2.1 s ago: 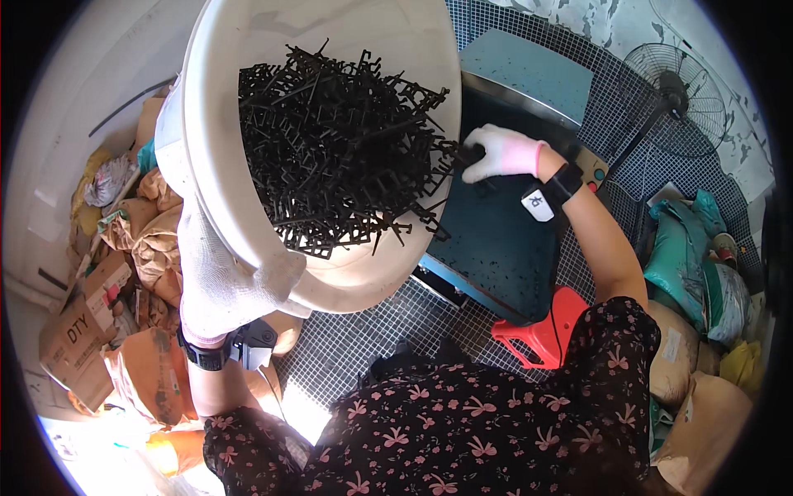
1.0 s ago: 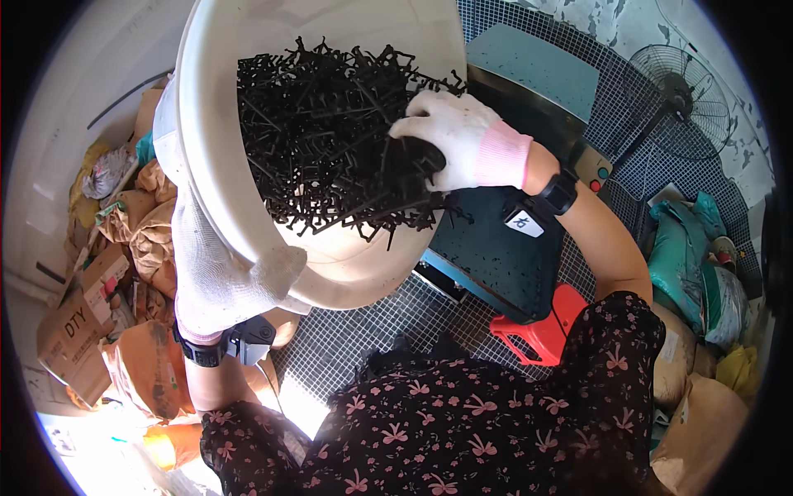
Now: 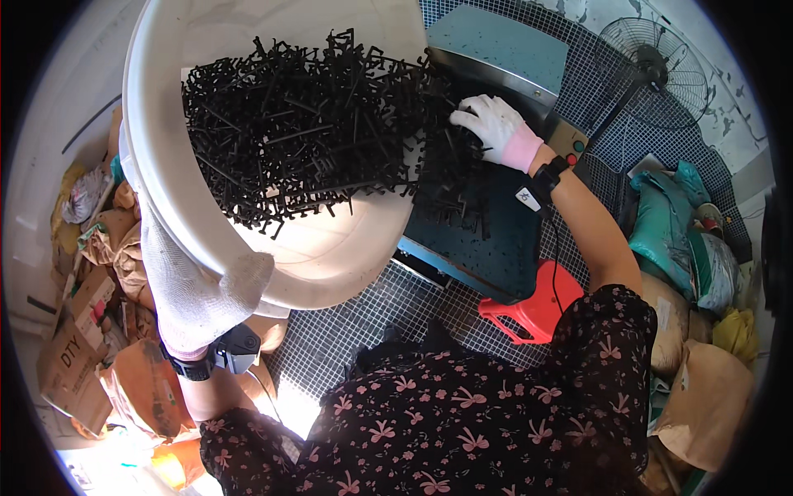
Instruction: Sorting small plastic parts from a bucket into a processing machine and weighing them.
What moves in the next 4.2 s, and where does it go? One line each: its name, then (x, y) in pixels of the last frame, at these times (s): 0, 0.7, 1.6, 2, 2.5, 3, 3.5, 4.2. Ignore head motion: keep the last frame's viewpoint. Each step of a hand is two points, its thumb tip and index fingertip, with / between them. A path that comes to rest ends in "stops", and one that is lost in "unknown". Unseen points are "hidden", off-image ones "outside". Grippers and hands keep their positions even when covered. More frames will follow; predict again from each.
large white plastic bucket: (275, 139) (282, 131) (290, 129) (283, 134) (284, 129) (278, 126) (277, 124) (284, 134)
tangle of black plastic sprues: (322, 134) (313, 132) (310, 137) (303, 140) (311, 136) (300, 131) (301, 126) (296, 134)
left hand: (237, 260)/(176, 176) (253, 260)/(190, 162) (247, 253)/(188, 165) (241, 266)/(186, 181) (251, 284)/(179, 184) (268, 297)/(179, 182) (269, 290)/(165, 177) (258, 277)/(180, 178)
right hand: (485, 138)/(455, 118) (388, 100)/(370, 60) (504, 183)/(507, 165) (467, 198)/(460, 179) (479, 142)/(464, 122) (455, 175)/(442, 164) (490, 116)/(487, 107) (357, 147)/(331, 128)

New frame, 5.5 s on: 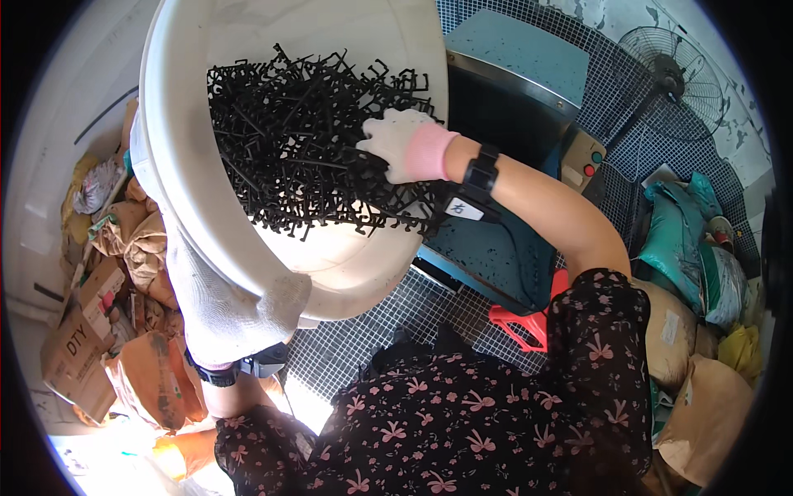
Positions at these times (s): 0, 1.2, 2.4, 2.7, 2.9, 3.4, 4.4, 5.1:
large white plastic bucket: (291, 146) (278, 155) (281, 147) (269, 157) (281, 142) (276, 155) (277, 135) (281, 120)
tangle of black plastic sprues: (316, 144) (311, 154) (320, 151) (294, 155) (302, 141) (311, 138) (294, 133) (302, 117)
left hand: (275, 281)/(211, 189) (271, 268)/(195, 186) (258, 255)/(189, 180) (266, 267)/(186, 188) (274, 273)/(174, 178) (260, 266)/(184, 186) (268, 293)/(177, 197) (286, 281)/(173, 191)
right hand: (395, 171)/(370, 146) (496, 176)/(496, 146) (497, 161)/(498, 155) (448, 152)/(453, 132) (380, 222)/(369, 199) (467, 165)/(461, 162) (499, 143)/(486, 127) (502, 182)/(506, 180)

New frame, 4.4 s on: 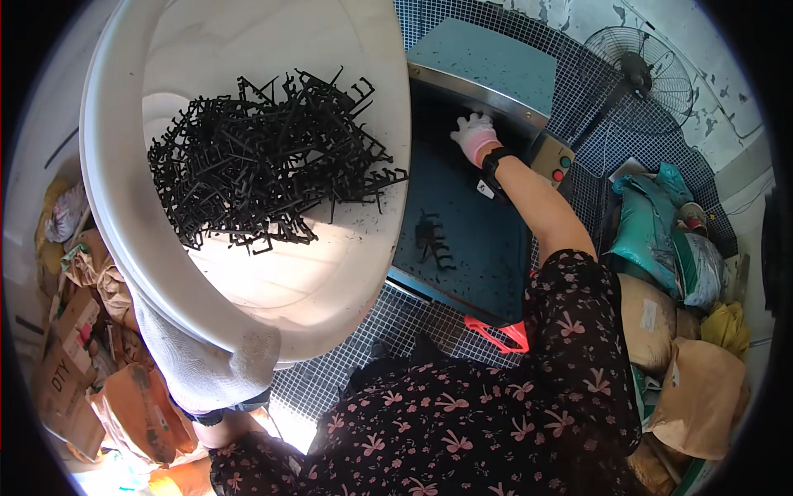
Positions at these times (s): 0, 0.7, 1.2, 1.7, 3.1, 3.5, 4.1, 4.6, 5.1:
large white plastic bucket: (245, 164) (249, 148) (242, 158) (249, 156) (263, 179) (250, 189) (250, 181) (257, 173) (258, 179)
tangle of black plastic sprues: (263, 161) (271, 144) (264, 150) (272, 168) (288, 164) (304, 165) (312, 165) (313, 169) (291, 171)
left hand: (249, 337)/(145, 235) (268, 328)/(139, 229) (276, 336)/(143, 236) (262, 338)/(150, 234) (257, 315)/(172, 220) (255, 314)/(173, 223) (252, 301)/(177, 214) (257, 298)/(181, 206) (260, 312)/(177, 211)
right hand: (470, 153)/(456, 137) (474, 191)/(477, 189) (408, 99)/(411, 90) (345, 147)/(330, 114) (363, 194)/(355, 173) (447, 166)/(442, 155) (452, 196)/(454, 177) (451, 157)/(445, 134) (342, 165)/(331, 136)

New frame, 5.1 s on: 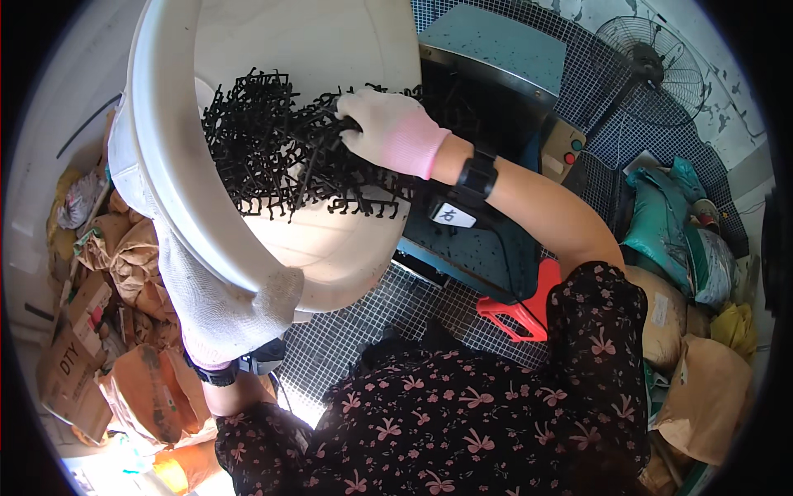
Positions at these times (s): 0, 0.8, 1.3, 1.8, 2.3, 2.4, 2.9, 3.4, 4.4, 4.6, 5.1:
large white plastic bucket: (269, 141) (263, 149) (270, 140) (264, 148) (270, 143) (267, 142) (272, 143) (279, 131) (263, 116) (261, 117) (263, 126)
tangle of black plastic sprues: (304, 145) (318, 148) (333, 154) (279, 151) (273, 144) (269, 146) (275, 141) (283, 135) (274, 125) (270, 126) (268, 129)
left hand: (265, 274)/(188, 171) (272, 278)/(185, 177) (266, 268)/(182, 175) (264, 261)/(188, 171) (255, 256)/(189, 172) (252, 255)/(185, 171) (261, 243)/(197, 162) (271, 257)/(195, 169) (289, 249)/(192, 167) (293, 241)/(203, 166) (271, 261)/(183, 195)
right hand: (355, 140)/(344, 111) (375, 126)/(375, 84) (465, 144)/(469, 127) (395, 188)/(385, 158) (449, 147)/(450, 128) (449, 137)/(451, 117) (441, 255)/(439, 242) (421, 139)/(420, 123) (488, 103)/(481, 95) (453, 127)/(439, 121) (474, 107)/(476, 109)

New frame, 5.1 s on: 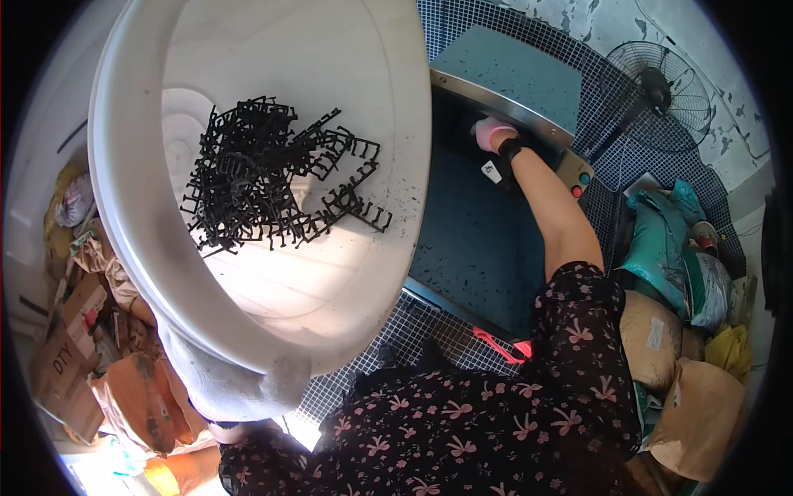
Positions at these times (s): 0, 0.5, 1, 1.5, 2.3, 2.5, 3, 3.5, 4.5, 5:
large white plastic bucket: (260, 171) (257, 185) (264, 180) (268, 205) (269, 207) (269, 189) (270, 196) (256, 187) (264, 185) (268, 183)
tangle of black plastic sprues: (266, 175) (270, 180) (262, 168) (323, 183) (269, 223) (271, 208) (262, 215) (250, 214) (266, 199) (275, 192)
left hand: (276, 324)/(177, 244) (265, 367)/(152, 279) (270, 390)/(138, 291) (273, 353)/(168, 262) (271, 339)/(182, 257) (268, 343)/(170, 252) (277, 342)/(182, 246) (269, 350)/(173, 253) unknown
right hand: (477, 132)/(479, 132) (347, 131)/(352, 107) (306, 198)/(294, 168) (474, 178)/(467, 167) (480, 176)/(466, 154) (373, 200)/(362, 168) (446, 218)/(433, 199) (460, 235)/(461, 224) (497, 175)/(497, 170) (455, 127)/(455, 120)

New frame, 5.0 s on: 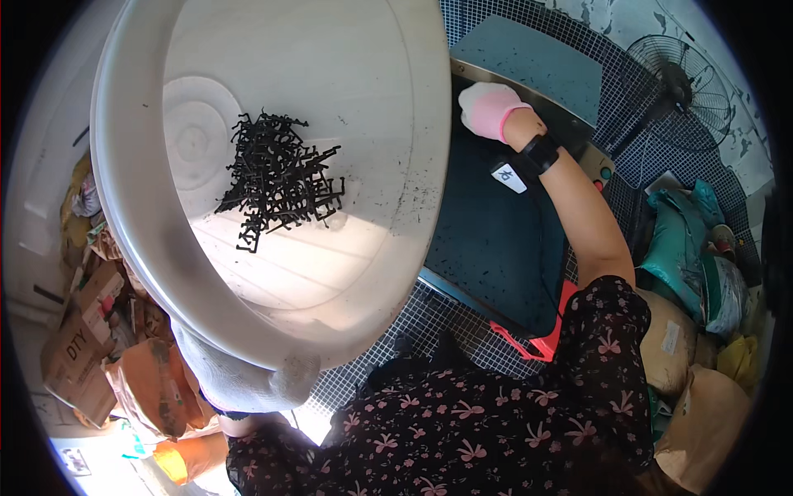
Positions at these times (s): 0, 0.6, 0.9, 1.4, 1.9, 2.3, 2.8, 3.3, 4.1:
large white plastic bucket: (271, 169) (257, 185) (265, 193) (251, 181) (249, 171) (231, 193) (224, 197) (255, 160) (238, 188)
tangle of black plastic sprues: (279, 177) (271, 175) (330, 173) (294, 170) (278, 189) (317, 195) (321, 193) (352, 199) (350, 201)
left hand: (320, 412)/(189, 319) (266, 408)/(146, 336) (264, 364)/(167, 290) (250, 371)/(156, 319) (222, 380)/(138, 329) (222, 351)/(160, 322) (211, 329)/(157, 295) (266, 392)/(179, 328) (223, 363)/(195, 331)
right hand: (471, 114)/(471, 107) (334, 207)/(316, 182) (470, 166)/(456, 157) (330, 157)/(317, 137) (244, 180)/(230, 163) (293, 153)/(278, 151) (406, 120)/(402, 113) (233, 172)/(227, 165) (265, 228)/(258, 216)

